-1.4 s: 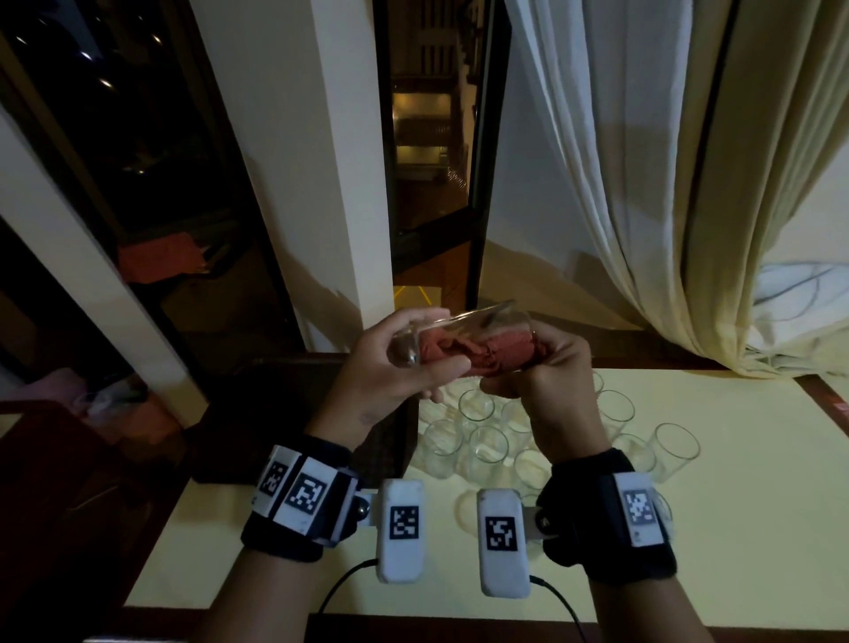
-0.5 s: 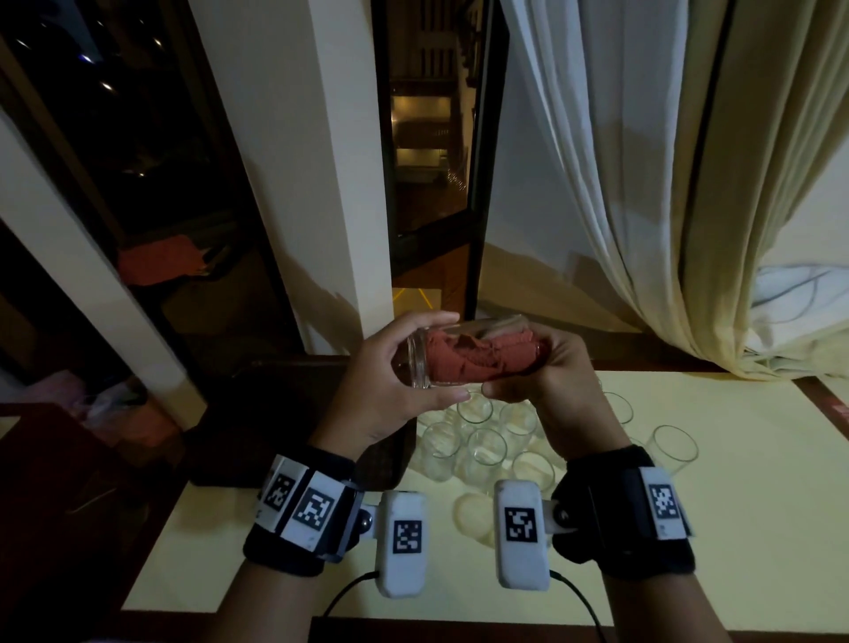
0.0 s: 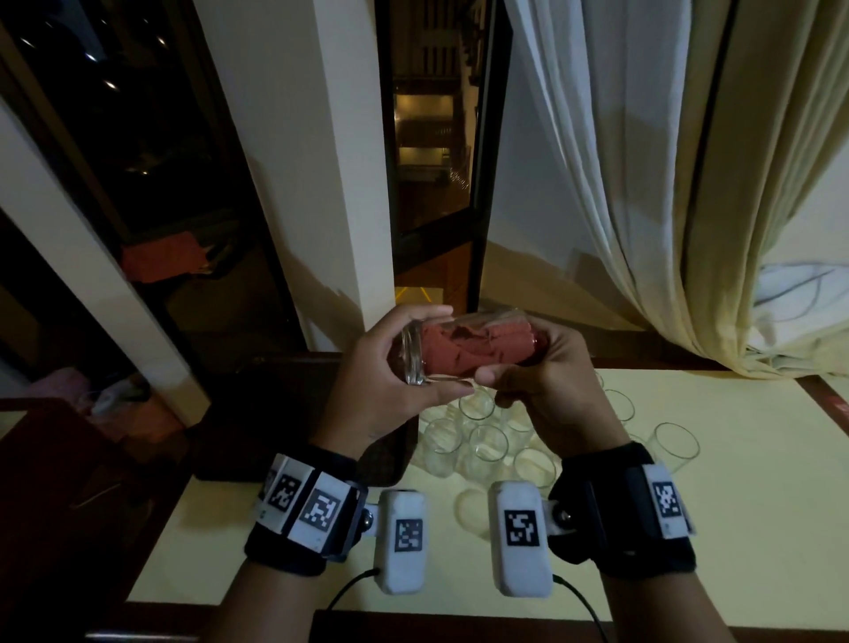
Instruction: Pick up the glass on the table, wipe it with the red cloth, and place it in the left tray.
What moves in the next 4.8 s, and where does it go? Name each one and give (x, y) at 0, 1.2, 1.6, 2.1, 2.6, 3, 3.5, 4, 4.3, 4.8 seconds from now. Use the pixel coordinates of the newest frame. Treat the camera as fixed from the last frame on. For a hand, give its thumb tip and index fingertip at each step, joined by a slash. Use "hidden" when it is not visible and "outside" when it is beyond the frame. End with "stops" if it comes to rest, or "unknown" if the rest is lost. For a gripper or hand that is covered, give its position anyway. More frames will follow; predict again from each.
clear drinking glass: (467, 346) (462, 338) (467, 352) (462, 359) (461, 361) (462, 356) (460, 349) (483, 346) (506, 332) (528, 338)
red cloth: (478, 347) (478, 345) (479, 353) (476, 359) (475, 358) (477, 357) (473, 353) (488, 349) (504, 342) (519, 349)
left hand: (470, 392)/(448, 315) (466, 366)/(446, 319) (473, 396)/(438, 311) (472, 401)/(444, 325) (476, 400)/(447, 323) (475, 391)/(452, 309) (473, 397)/(451, 310) (489, 395)/(461, 319) (506, 365)/(477, 313) (513, 360)/(490, 332)
right hand: (467, 379)/(478, 337) (477, 376)/(481, 340) (476, 392)/(490, 347) (476, 397)/(483, 356) (480, 384)/(482, 353) (485, 394)/(471, 333) (480, 376)/(474, 343) (485, 388)/(487, 341) (500, 378)/(509, 338) (512, 377)/(517, 347)

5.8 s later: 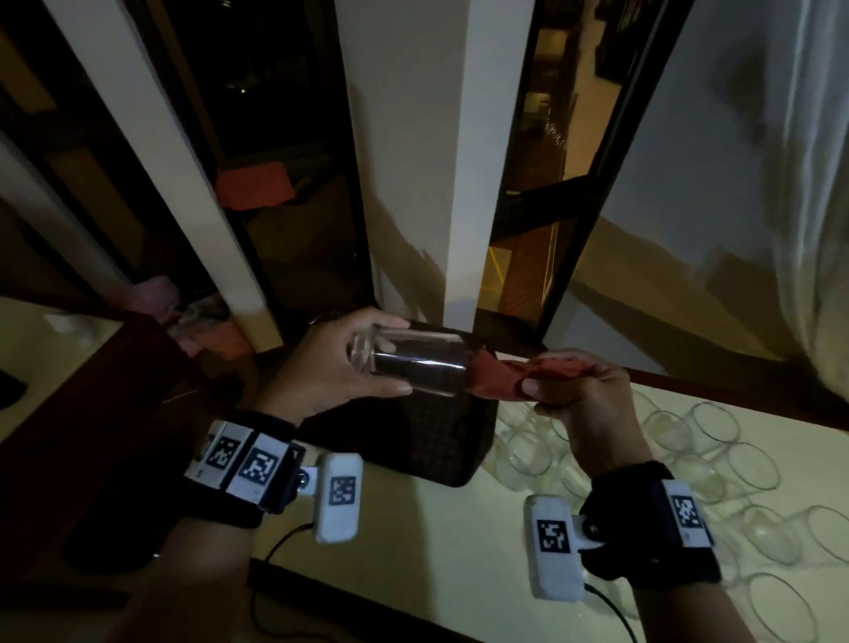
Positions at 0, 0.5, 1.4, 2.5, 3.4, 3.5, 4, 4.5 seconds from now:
clear drinking glass: (414, 361) (332, 338) (334, 299) (338, 312) stops
red cloth: (511, 375) (476, 357) (493, 359) (558, 421) (645, 443) (645, 435) (612, 407) (602, 407)
clear drinking glass: (525, 459) (525, 459) (525, 459) (525, 459) (526, 455) (530, 438) (540, 416) (565, 420)
left hand: (409, 392)/(407, 328) (336, 359)/(334, 328) (339, 324)/(341, 292) (449, 392)/(455, 363) (540, 473)/(529, 422) (538, 445)/(518, 399) (514, 373)/(512, 372) (561, 363)/(540, 369)
right hand: (521, 393)/(533, 365) (488, 366)/(501, 349) (507, 361)/(519, 355) (576, 432)/(587, 421) (678, 442)/(687, 442) (679, 436)/(685, 435) (634, 423)/(646, 418) (621, 409)/(607, 412)

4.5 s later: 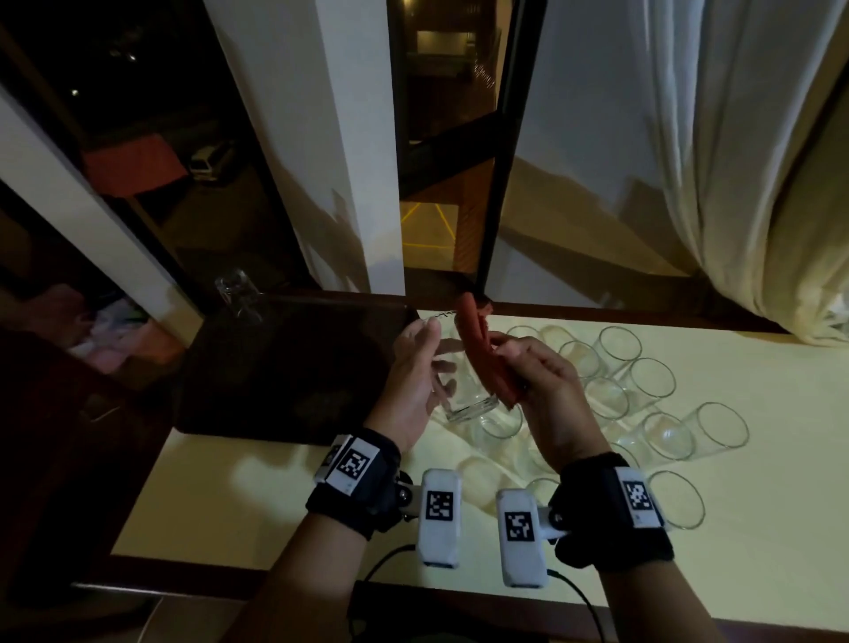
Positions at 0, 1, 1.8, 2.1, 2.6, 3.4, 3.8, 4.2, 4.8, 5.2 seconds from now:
red cloth: (484, 350) (484, 355) (491, 342) (488, 346) (492, 336) (489, 326) (492, 331) (502, 325) stops
clear drinking glass: (459, 369) (470, 365) (472, 336) (469, 340) (467, 331) (463, 322) (474, 332) (480, 326) stops
left hand: (442, 312)/(438, 321) (484, 326)/(457, 297) (468, 306)/(477, 301) (485, 306)/(465, 299) (492, 301)/(468, 292) (485, 291)/(463, 284) (487, 290)/(464, 286) (486, 298)/(487, 287) (489, 292)/(477, 276) (491, 285)/(462, 275)
right hand: (500, 349)/(491, 353) (456, 387)/(459, 337) (457, 368)/(475, 307) (452, 374)/(470, 304) (447, 374)/(475, 291) (442, 365)/(474, 283) (448, 365)/(480, 299) (467, 354)/(490, 290) (458, 359)/(481, 289) (453, 360)/(482, 285)

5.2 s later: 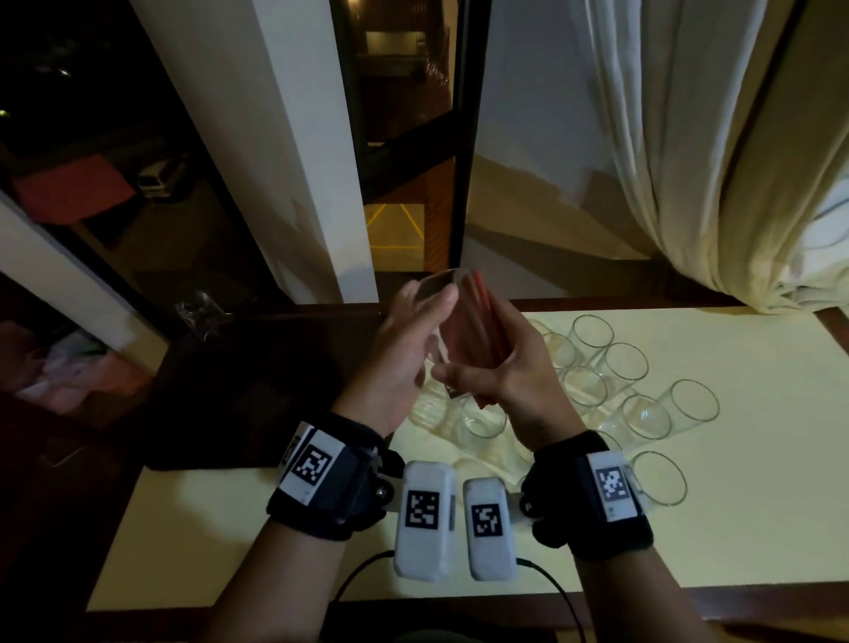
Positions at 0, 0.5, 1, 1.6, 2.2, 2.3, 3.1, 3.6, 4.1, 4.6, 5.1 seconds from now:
red cloth: (474, 329) (466, 344) (469, 343) (480, 328) (484, 338) (482, 337) (488, 340) (486, 339) (476, 334) (481, 335) (535, 314)
clear drinking glass: (454, 331) (444, 345) (451, 339) (467, 330) (453, 337) (454, 335) (466, 335) (463, 336) (451, 335) (456, 349) (453, 329)
left hand: (463, 290)/(433, 280) (468, 311)/(407, 287) (465, 297)/(439, 285) (475, 303)/(463, 283) (455, 304)/(460, 284) (467, 293)/(458, 277) (474, 314)/(455, 288) (471, 322)/(443, 285) (467, 313)/(442, 299) (462, 369)/(447, 310) (460, 365)/(434, 298)
right hand: (432, 370)/(454, 291) (419, 384)/(443, 298) (444, 374)/(444, 310) (467, 360)/(460, 303) (459, 381)/(455, 297) (459, 384)/(451, 299) (453, 378)/(465, 300) (444, 380)/(463, 299) (431, 379)/(460, 291) (482, 399)/(472, 325) (519, 362)/(519, 314)

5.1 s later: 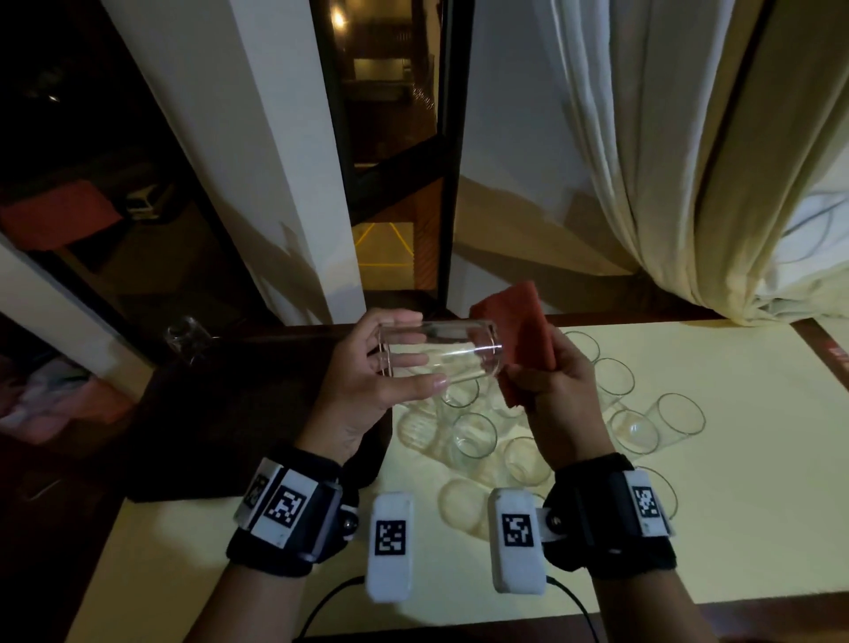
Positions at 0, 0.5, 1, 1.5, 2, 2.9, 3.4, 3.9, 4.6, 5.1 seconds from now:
red cloth: (520, 334) (481, 326) (475, 332) (479, 328) (478, 335) (481, 340) (466, 354) (473, 349) (481, 325) (461, 352)
clear drinking glass: (439, 351) (421, 337) (410, 324) (411, 324) (426, 315) (437, 336) (418, 330) (435, 356) (412, 326) (421, 344)
left hand: (446, 388)/(420, 321) (432, 378)/(396, 312) (420, 364)/(388, 299) (422, 359)/(388, 296) (434, 351)/(400, 288) (468, 353)/(449, 327) (428, 322)/(438, 316) (431, 389)/(422, 322) (423, 351)/(394, 311) (424, 363)/(405, 316)
right hand: (506, 381)/(504, 335) (481, 380)/(463, 294) (474, 364)/(452, 296) (478, 373)/(451, 305) (474, 366)/(466, 299) (497, 299)/(458, 305) (432, 385)/(430, 335) (472, 387)/(460, 331) (487, 315)/(467, 304) (490, 391)/(455, 336)

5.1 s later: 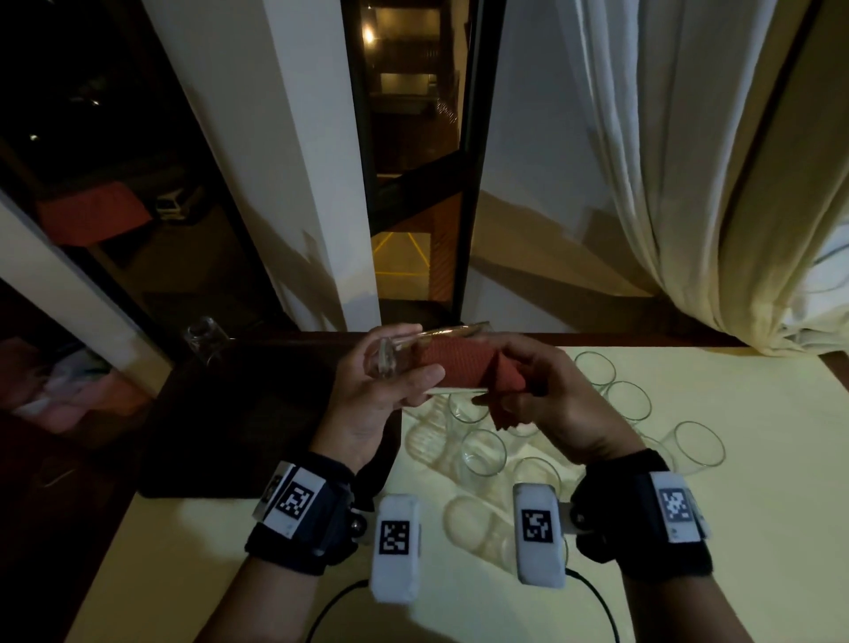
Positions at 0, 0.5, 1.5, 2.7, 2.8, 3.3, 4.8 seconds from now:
red cloth: (475, 369) (455, 358) (462, 364) (460, 369) (459, 370) (458, 359) (465, 356)
clear drinking glass: (435, 358) (436, 357) (451, 364) (446, 366) (448, 368) (445, 358) (449, 350)
left hand: (437, 378)/(421, 329) (439, 369)/(416, 328) (456, 401)/(441, 337) (447, 374)/(439, 352) (451, 386)/(442, 350) (453, 387)/(431, 337) (442, 361)/(440, 348)
right hand: (502, 410)/(469, 352) (500, 355)/(477, 338) (470, 396)/(458, 355) (460, 393)/(453, 369) (459, 399)/(452, 369) (462, 388)/(455, 349) (466, 395)/(469, 355)

